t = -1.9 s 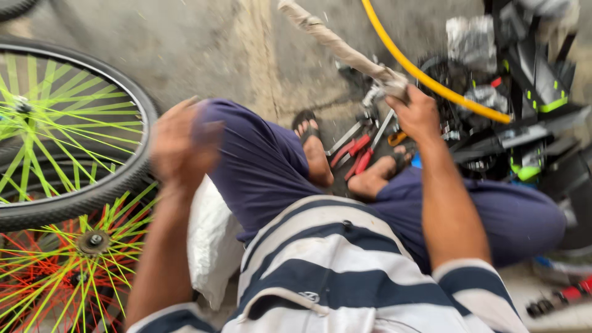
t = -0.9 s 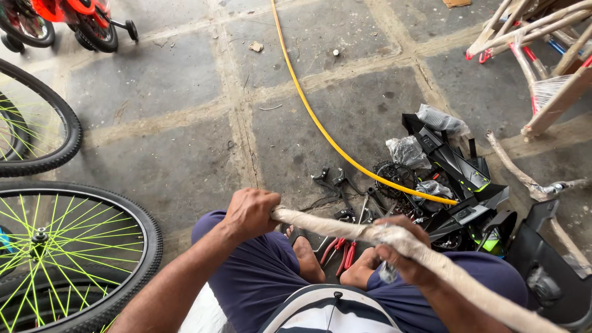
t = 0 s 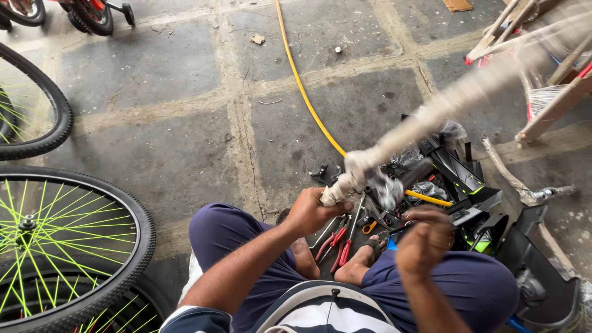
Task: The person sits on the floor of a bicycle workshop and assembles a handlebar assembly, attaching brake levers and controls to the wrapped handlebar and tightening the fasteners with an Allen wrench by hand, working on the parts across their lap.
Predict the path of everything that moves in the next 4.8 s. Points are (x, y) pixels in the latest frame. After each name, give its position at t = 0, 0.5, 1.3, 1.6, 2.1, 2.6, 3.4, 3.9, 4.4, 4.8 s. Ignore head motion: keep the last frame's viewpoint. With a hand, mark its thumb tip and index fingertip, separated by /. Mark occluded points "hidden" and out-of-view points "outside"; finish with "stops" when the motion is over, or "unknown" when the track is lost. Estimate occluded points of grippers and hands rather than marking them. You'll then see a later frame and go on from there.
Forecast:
wrapped handlebar with bare black ends: (361, 166) (402, 162) (347, 177) (365, 197) (386, 204) (407, 199) (399, 198) (387, 184) (386, 181) (400, 176)
left hand: (351, 209)/(344, 206) (364, 206)/(366, 213) (195, 4)/outside outside (489, 28)/outside (520, 98)/(504, 93) (483, 139)/(469, 140) (467, 85)/(445, 92) (425, 122)/(411, 104) (365, 245)/(365, 240)
right hand: (422, 224)/(420, 207) (469, 182)/(428, 149) (387, 207)/(375, 156) (370, 211)/(390, 167) (404, 225)/(442, 184) (424, 219)/(487, 190) (444, 215)/(499, 177) (398, 190)/(445, 163) (395, 191)/(443, 160) (438, 176)/(446, 149)

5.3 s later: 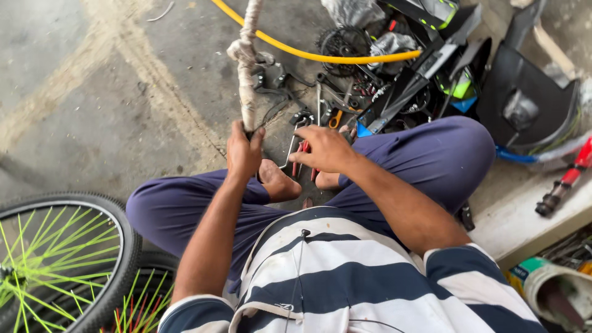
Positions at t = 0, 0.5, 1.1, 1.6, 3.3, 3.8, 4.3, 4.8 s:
wrapped handlebar with bare black ends: (244, 52) (286, 28) stops
fully wrapped handlebar with stem: (546, 39) hidden hidden hidden outside outside (199, 20) (287, 119)
left hand: (262, 127)/(249, 123) (283, 103)/(274, 81) (291, 162)/(284, 145) (300, 170)/(295, 154) (284, 148)/(278, 144) (293, 135)/(289, 127) (272, 88)/(261, 79) (229, 183)/(234, 168)
right hand: (292, 157)/(297, 131) (281, 152)/(286, 133) (422, 121)/(433, 104) (444, 161)/(452, 159) (531, 60)/(551, 57) outside (285, 146)/(275, 120) (352, 75)/(357, 66)

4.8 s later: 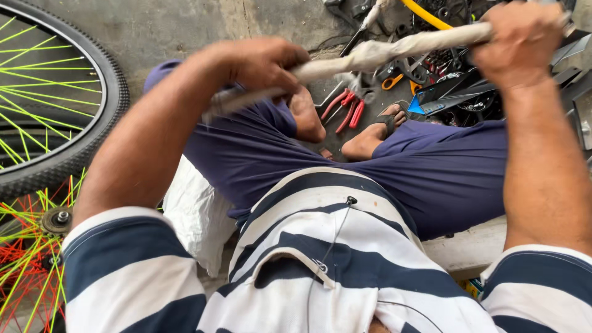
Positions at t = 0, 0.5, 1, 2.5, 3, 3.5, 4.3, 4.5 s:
fully wrapped handlebar with stem: (368, 56) (331, 36) (336, 33) (334, 42) (328, 25) outside (275, 23) (283, 26)
left hand: (294, 89)/(301, 76) (264, 39)/(248, 26) (259, 27)/(252, 17) (251, 26)/(242, 12) (323, 57)/(309, 5) (306, 4)/outside (250, 8)/(282, 16) (256, 10)/(288, 20)
right hand: (474, 40)/(489, 31) (388, 59)/(414, 49) (400, 58)/(425, 53) (427, 74)/(440, 70) (400, 86)/(426, 83) (365, 48)/(372, 58) (336, 74)/(331, 58) (339, 84)/(339, 81)

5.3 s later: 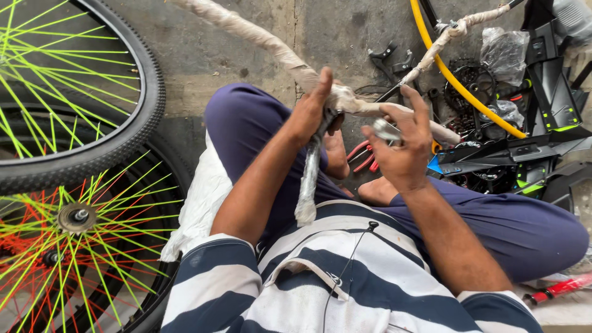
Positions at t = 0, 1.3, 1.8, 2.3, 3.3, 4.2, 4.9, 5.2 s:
fully wrapped handlebar with stem: (339, 98) (262, 142) (257, 145) (252, 145) (260, 146) stops
silver socket wrench: (388, 132) (314, 134) (285, 144) (289, 139) (272, 116) (270, 156) (274, 142) (278, 136)
left hand: (322, 71)/(341, 112) (251, 162)/(248, 150) (241, 162)/(238, 155) (243, 147)/(236, 138) (257, 144)/(245, 141) (253, 172)/(256, 163) (254, 168)/(254, 162) (277, 175)/(238, 163)
right hand: (368, 132)/(383, 110) (297, 148)/(303, 133) (293, 154)/(301, 134) (290, 148)/(291, 120) (275, 142)/(281, 142) (284, 164)/(276, 156) (290, 159)/(287, 151) (294, 157)/(290, 148)

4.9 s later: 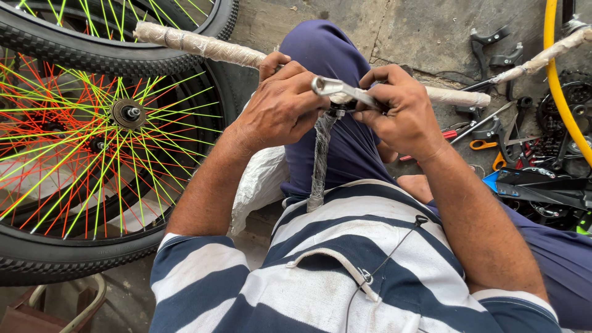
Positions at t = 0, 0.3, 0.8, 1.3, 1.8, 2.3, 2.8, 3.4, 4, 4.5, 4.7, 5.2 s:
fully wrapped handlebar with stem: (339, 96) (337, 93) (387, 96) (455, 82) (447, 80) (455, 91) (465, 85) (456, 74) (455, 83) (453, 85) (453, 89) (470, 96)
silver socket wrench: (350, 92) (353, 88) (419, 89) (489, 128) (459, 121) (440, 117) (449, 121) (520, 133) (455, 123) (445, 115) (445, 119) (454, 119)
left hand: (320, 112)/(323, 106) (344, 127)/(309, 101) (384, 126)/(383, 73) (447, 107)/(458, 71) (438, 97)/(448, 68) (444, 100)/(448, 79) (453, 87)/(455, 72) (449, 87)/(446, 65) (454, 95)/(452, 75) (445, 98)/(447, 77) (449, 93)/(452, 74) (459, 99)/(460, 88)
right hand: (360, 116)/(361, 106) (365, 115)/(365, 104) (424, 116)/(428, 95) (495, 136)/(505, 119) (475, 124)/(470, 121) (448, 123)/(449, 120) (462, 121)/(461, 111) (511, 123)/(513, 116) (477, 118)/(469, 117) (463, 105)/(457, 108) (465, 104)/(459, 101) (467, 112)/(469, 120)

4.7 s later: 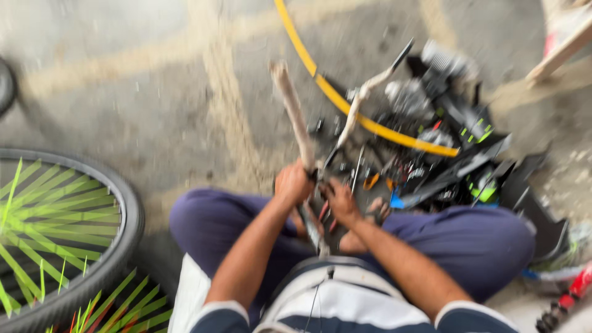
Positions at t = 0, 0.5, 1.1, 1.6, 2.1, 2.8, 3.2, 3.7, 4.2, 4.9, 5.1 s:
fully wrapped handlebar with stem: (313, 172) (324, 170) (325, 171) (325, 170) (323, 173) (323, 174) (307, 155) (291, 128) (294, 122) (299, 140) (300, 137)
silver socket wrench: (327, 190) (334, 185) (335, 182) (380, 177) (376, 182) (375, 184) (343, 197) (340, 204) stops
left hand: (312, 176)/(305, 164) (319, 176)/(315, 169) (321, 178)/(316, 170) (322, 178)/(316, 170) (321, 179)/(315, 172) (320, 181)/(313, 172) (312, 158)/(302, 151) (292, 136)/(280, 111) (283, 131)/(274, 114) (225, 142)/(216, 139) (225, 141)/(219, 137)
right hand: (318, 180)/(316, 179) (326, 183)/(334, 185) (331, 186)/(336, 187) (334, 187)/(341, 187) (335, 188)/(338, 187) (329, 185)/(336, 187) (331, 200)/(334, 190) (378, 174)/(376, 167) (356, 147)/(373, 143) (368, 157)/(383, 154) (371, 155)/(384, 155)

